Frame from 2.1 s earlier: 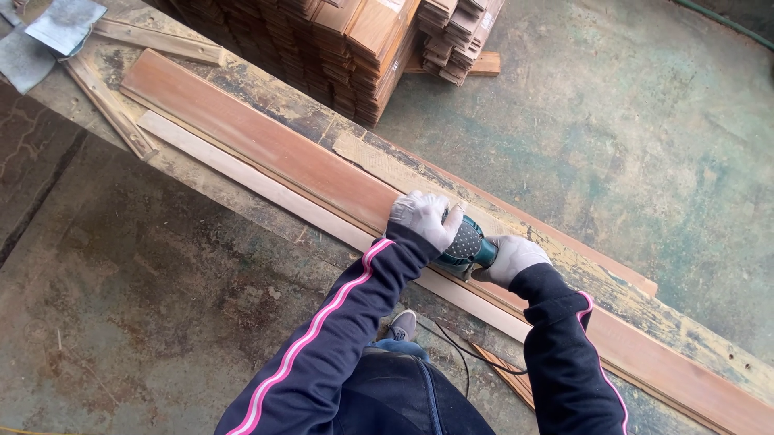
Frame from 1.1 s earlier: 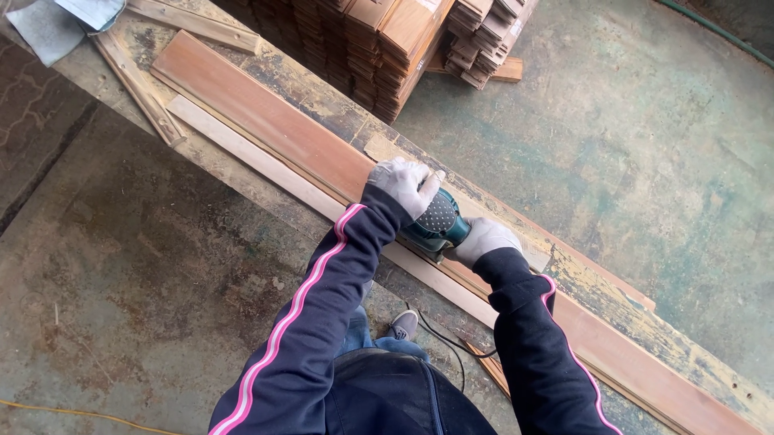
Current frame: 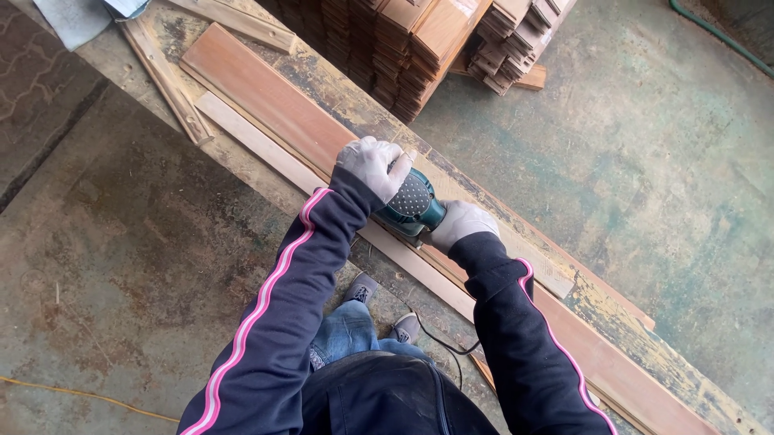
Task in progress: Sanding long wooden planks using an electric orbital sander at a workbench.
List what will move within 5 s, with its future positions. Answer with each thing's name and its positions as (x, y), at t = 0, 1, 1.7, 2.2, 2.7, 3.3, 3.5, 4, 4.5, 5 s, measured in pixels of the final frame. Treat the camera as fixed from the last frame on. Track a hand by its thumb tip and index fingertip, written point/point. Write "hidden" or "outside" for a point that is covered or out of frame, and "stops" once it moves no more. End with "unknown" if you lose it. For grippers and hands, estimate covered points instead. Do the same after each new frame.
teal electric orbital sander: (409, 201) (434, 205) (498, 238) (542, 274) (580, 309) (606, 336) (606, 338) (603, 336) (593, 332) (588, 328)
left hand: (411, 155)/(398, 159) (440, 157)/(424, 166) (514, 193)/(493, 199) (565, 234)/(541, 236) (606, 277)/(578, 274) (632, 309)/(605, 300) (632, 311)/(603, 302) (629, 309)/(600, 300) (619, 302)/(591, 295) (616, 298)/(589, 293)
right hand: (418, 237)/(435, 222) (438, 240)/(453, 225) (501, 272)/(511, 259) (542, 308)/(549, 290) (577, 343)/(586, 325) (601, 370)/(610, 351) (600, 373)/(610, 353) (596, 370)/(604, 348) (586, 366)/(595, 346) (582, 364)/(589, 338)

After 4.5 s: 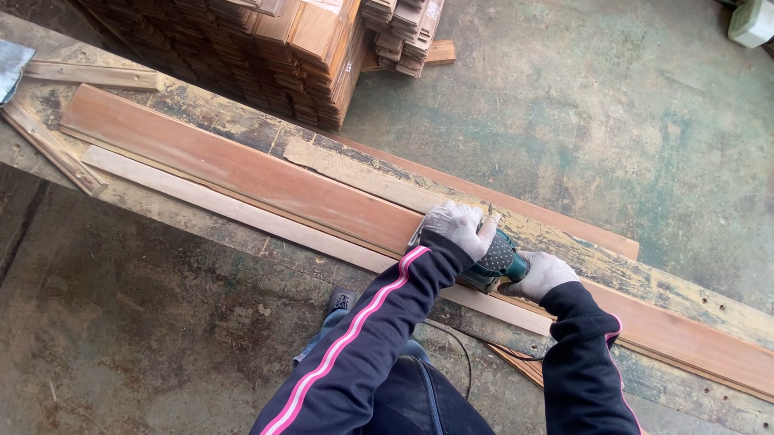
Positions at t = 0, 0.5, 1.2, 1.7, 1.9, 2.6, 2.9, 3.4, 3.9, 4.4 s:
teal electric orbital sander: (492, 257) (487, 256) (479, 251) (469, 252) (463, 250) (433, 243) (425, 241) (396, 231) (367, 220) (334, 204)
left hand: (494, 219)/(476, 223) (490, 216)/(473, 221) (480, 214)/(463, 215) (472, 212)/(458, 215) (468, 210)/(453, 215) (437, 200)/(426, 205) (427, 196)/(418, 202) (395, 185)/(386, 195) (363, 171)/(359, 182) (323, 155)/(321, 165)
right hand: (500, 293)/(510, 271) (496, 291)/(502, 266) (487, 288)/(496, 267) (474, 287)/(483, 267) (469, 285)/(482, 276) (439, 278)/(453, 274) (430, 277)/(444, 272) (405, 269)/(427, 258) (376, 256)/(392, 238) (342, 240)/(364, 226)

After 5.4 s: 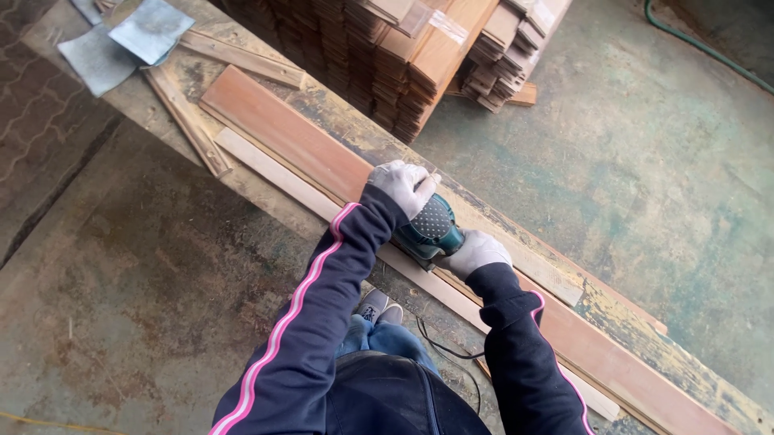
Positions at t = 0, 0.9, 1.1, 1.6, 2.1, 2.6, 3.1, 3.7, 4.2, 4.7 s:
teal electric orbital sander: (431, 225) (407, 204) (383, 184) (348, 167) (318, 148) (285, 124) (260, 108) (262, 113) (293, 128) (339, 153)
left hand: (436, 177)/(425, 183) (426, 161)/(414, 167) (402, 142)/(391, 147) (370, 125)/(357, 135) (332, 98)/(325, 108) (295, 73)/(291, 87) (267, 62)/(262, 74) (266, 64)/(260, 78) (302, 79)/(298, 90) (352, 106)/(344, 117)
right hand: (429, 261)/(447, 246) (399, 235)/(419, 232) (371, 213)/(392, 212) (337, 199)/(361, 198) (309, 177)/(339, 181) (276, 153)/(309, 156) (252, 141)/(281, 131) (259, 151)/(289, 154) (287, 164)/(311, 152) (330, 187)/(355, 179)

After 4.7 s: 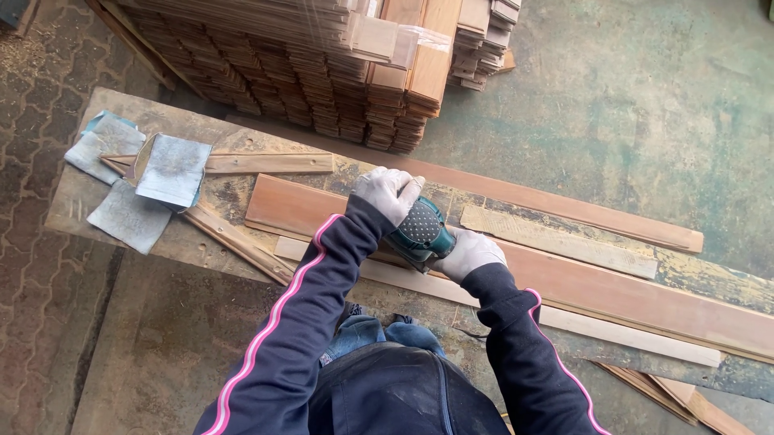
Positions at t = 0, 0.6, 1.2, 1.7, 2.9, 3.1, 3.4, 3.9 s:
teal electric orbital sander: (420, 228) (473, 250) (502, 264) (509, 259) (401, 236) (382, 234) (348, 225) (295, 210)
left hand: (421, 182)/(411, 191) (476, 204)/(465, 210) (508, 220)/(493, 227) (540, 217)/(505, 221) (403, 187)/(392, 195) (379, 184)/(370, 195) (338, 176)/(333, 189) (277, 159)/(277, 173)
right hand: (425, 265)/(438, 244) (480, 285)/(491, 266) (505, 300)/(519, 293) (508, 292)/(527, 292) (415, 273)/(428, 259) (394, 269)/(407, 255) (359, 262)/(378, 251) (310, 242)/(329, 234)

